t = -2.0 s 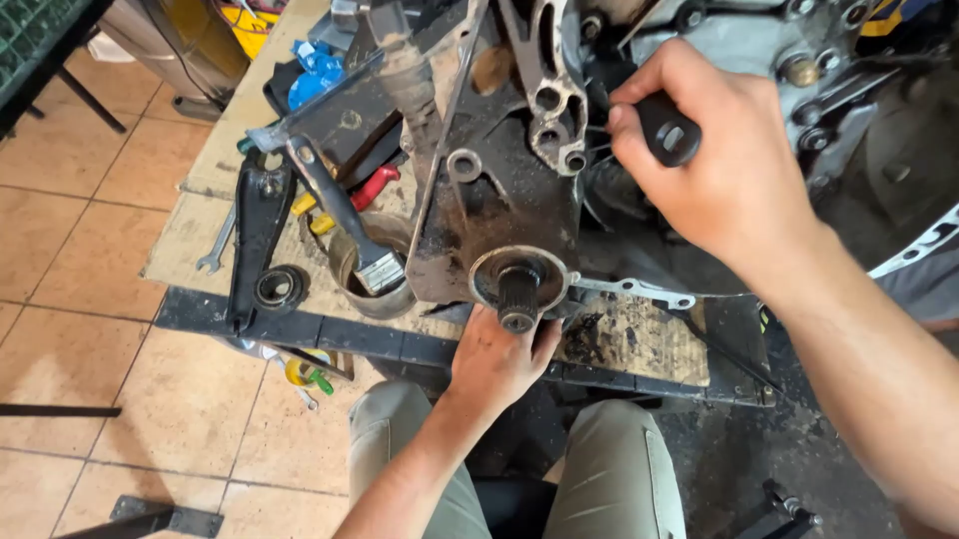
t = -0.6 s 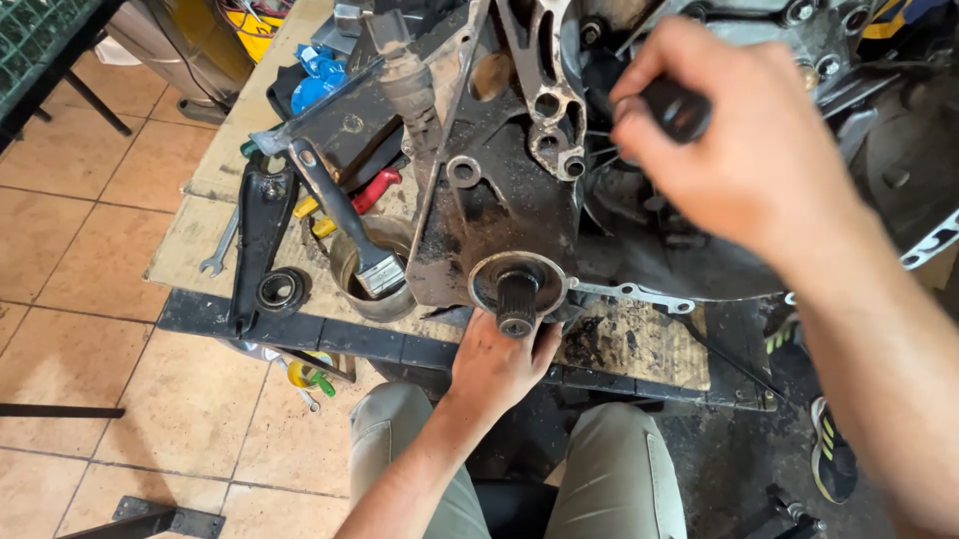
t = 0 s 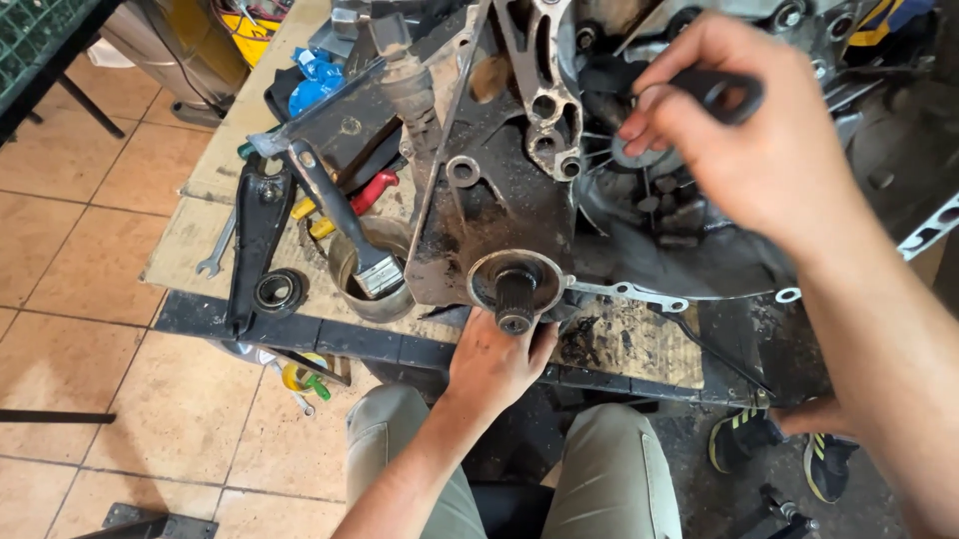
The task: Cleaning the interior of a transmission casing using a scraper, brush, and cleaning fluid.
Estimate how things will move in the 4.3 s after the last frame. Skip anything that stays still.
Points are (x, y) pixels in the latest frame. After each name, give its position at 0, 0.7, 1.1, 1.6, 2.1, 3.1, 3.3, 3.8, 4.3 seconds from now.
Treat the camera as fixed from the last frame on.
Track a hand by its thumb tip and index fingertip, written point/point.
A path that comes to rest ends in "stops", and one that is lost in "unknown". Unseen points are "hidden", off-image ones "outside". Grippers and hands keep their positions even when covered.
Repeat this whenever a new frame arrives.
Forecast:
black-handled scraper: (674, 84) (633, 135) (637, 128) (617, 153) (742, 251) (616, 398) (669, 418) (682, 284) (661, 204)
dark gray rag: hidden hidden hidden (565, 310) (562, 311) (532, 352) (561, 333) stops
left hand: (554, 324)/(544, 288) (554, 319)/(548, 283) (556, 321)/(544, 287) (554, 322)/(547, 287) (558, 318)/(531, 284) (524, 312)/(520, 306) (509, 330)/(557, 307) (537, 332)/(569, 309) (541, 332)/(571, 304)
right hand: (644, 92)/(644, 92) (605, 159)/(626, 153) (618, 147)/(622, 139) (603, 175)/(605, 172) (790, 341)/(758, 290) (639, 436)/(625, 384) (692, 469)/(690, 433) (664, 315)/(681, 290) (672, 199)/(649, 185)

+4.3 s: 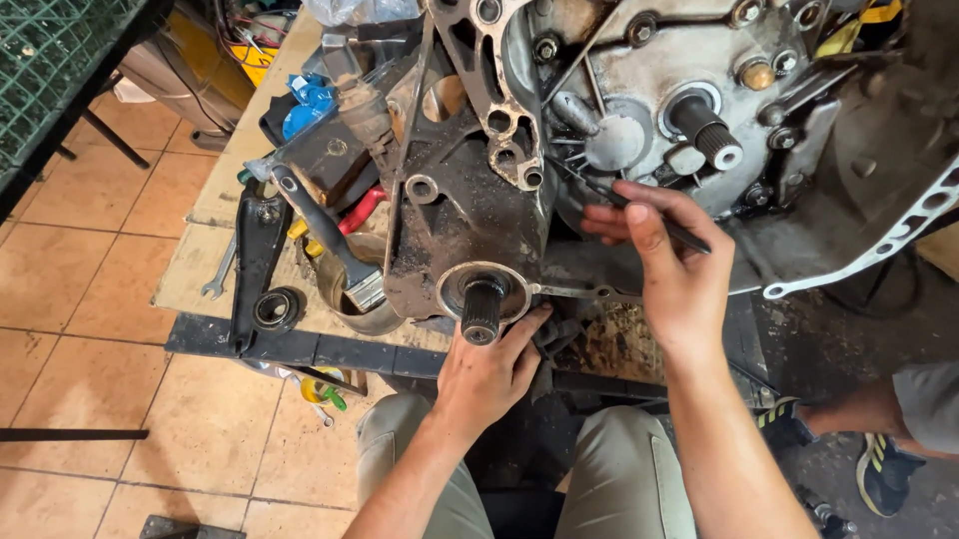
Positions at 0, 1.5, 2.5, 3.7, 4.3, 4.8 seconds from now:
black-handled scraper: (626, 207) (609, 224) (609, 198) (745, 334) (625, 396) (854, 343)
left hand: (526, 339)/(554, 310) (524, 339)/(554, 312) (526, 337)/(555, 308) (524, 339)/(517, 312) (531, 346)/(543, 315) (530, 350)/(544, 321)
right hand: (635, 202)/(615, 188) (604, 244)/(605, 219) (594, 195)/(589, 181) (747, 370)/(746, 333) (612, 407)/(593, 390) (855, 386)/(887, 321)

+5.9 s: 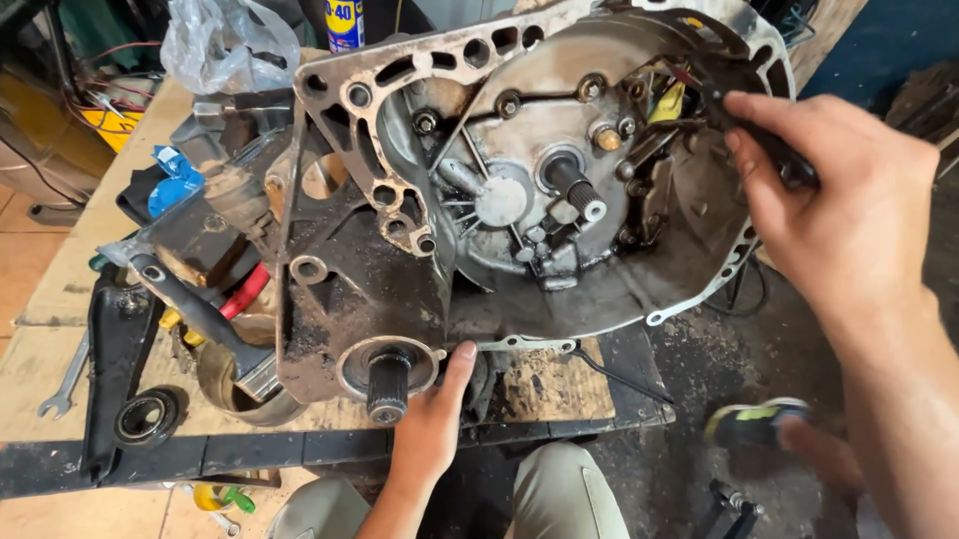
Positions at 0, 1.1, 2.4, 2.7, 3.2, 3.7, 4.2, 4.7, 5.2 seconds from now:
black-handled scraper: (737, 120) (740, 125) (734, 143) (734, 142) (727, 129) (727, 132) (734, 134) (713, 124) (716, 136)
left hand: (472, 350)/(431, 419) (467, 342)/(453, 317) (462, 345)/(471, 348) (461, 346)/(457, 326) (452, 343)/(451, 341) (452, 343)/(457, 344) (446, 345)/(447, 354) (447, 343)/(451, 392) (456, 348)/(451, 392)
right hand: (736, 130)/(732, 103) (736, 125)/(725, 103) (721, 140)/(712, 115) (721, 134)/(716, 114) (714, 127)/(707, 108) (715, 126)/(707, 104) (713, 123)/(704, 105) (701, 115)/(693, 92) (711, 132)/(696, 107)

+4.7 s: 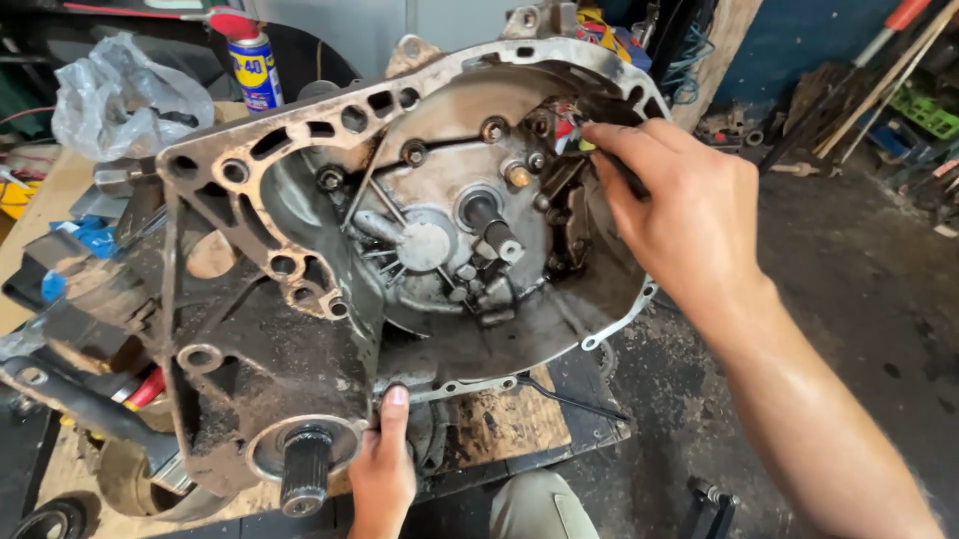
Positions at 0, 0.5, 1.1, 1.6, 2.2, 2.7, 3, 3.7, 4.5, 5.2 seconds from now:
black-handled scraper: (611, 157) (616, 168) (601, 164) (570, 158) (600, 158) (610, 161) (576, 146) (856, 104) hidden hidden
left hand: (395, 393)/(409, 443) (406, 398)/(405, 445) (404, 394)/(398, 462) (398, 390)/(401, 395) (402, 387)/(396, 383) (403, 389)/(415, 406) (400, 390)/(421, 427) (401, 398)/(397, 467) (395, 397)/(414, 448) (391, 397)/(412, 451)
right hand: (599, 150)/(589, 129) (611, 166)/(593, 143) (595, 168)/(581, 140) (593, 195)/(554, 152) (602, 165)/(585, 140) (612, 164)/(597, 140) (591, 167)/(578, 142) outside (538, 141)/(519, 69) (526, 114)/(515, 81)

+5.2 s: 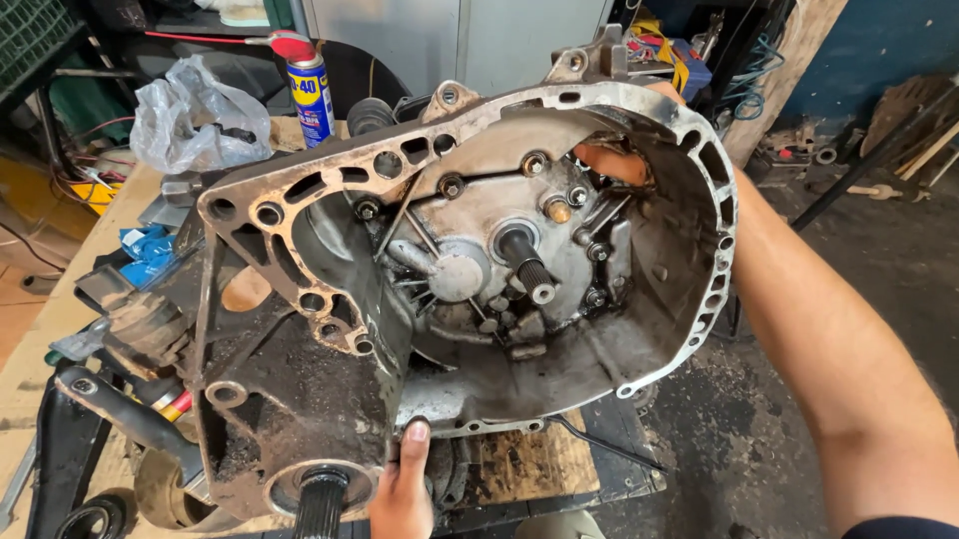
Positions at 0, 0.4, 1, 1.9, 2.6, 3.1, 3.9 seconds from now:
black-handled scraper: hidden hidden (683, 75) hidden outside outside (860, 356)
left hand: (420, 425)/(437, 480) (419, 425)/(434, 474) (417, 426)/(431, 480) (433, 446)/(395, 422) (668, 192)/(640, 192) (640, 158)/(633, 138) (645, 168)/(661, 167)
right hand: (575, 146)/(566, 112) (577, 148)/(597, 136) (665, 78)/(668, 73) (551, 458)/(544, 437) outside/(786, 522) (862, 535)/(841, 506) (895, 391)/outside

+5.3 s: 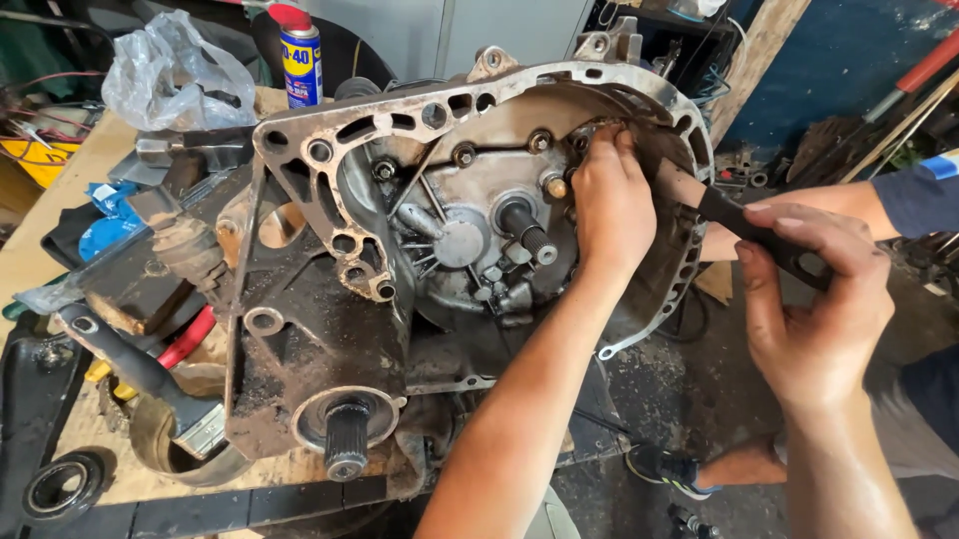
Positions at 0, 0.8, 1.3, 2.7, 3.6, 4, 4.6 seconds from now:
black-handled scraper: (737, 219) (774, 229) (722, 239) (677, 198) (670, 197) (672, 177) (669, 173)
left hand: (621, 138)/(632, 143) (626, 239)/(642, 238) (533, 426)/(547, 410) (529, 424)/(534, 406) stops
right hand: (751, 240)/(791, 230) (795, 255)/(860, 249) (718, 256)/(765, 242) (692, 234)/(706, 239) (693, 231)/(682, 233) (704, 223)/(689, 233) (688, 210)/(690, 220)

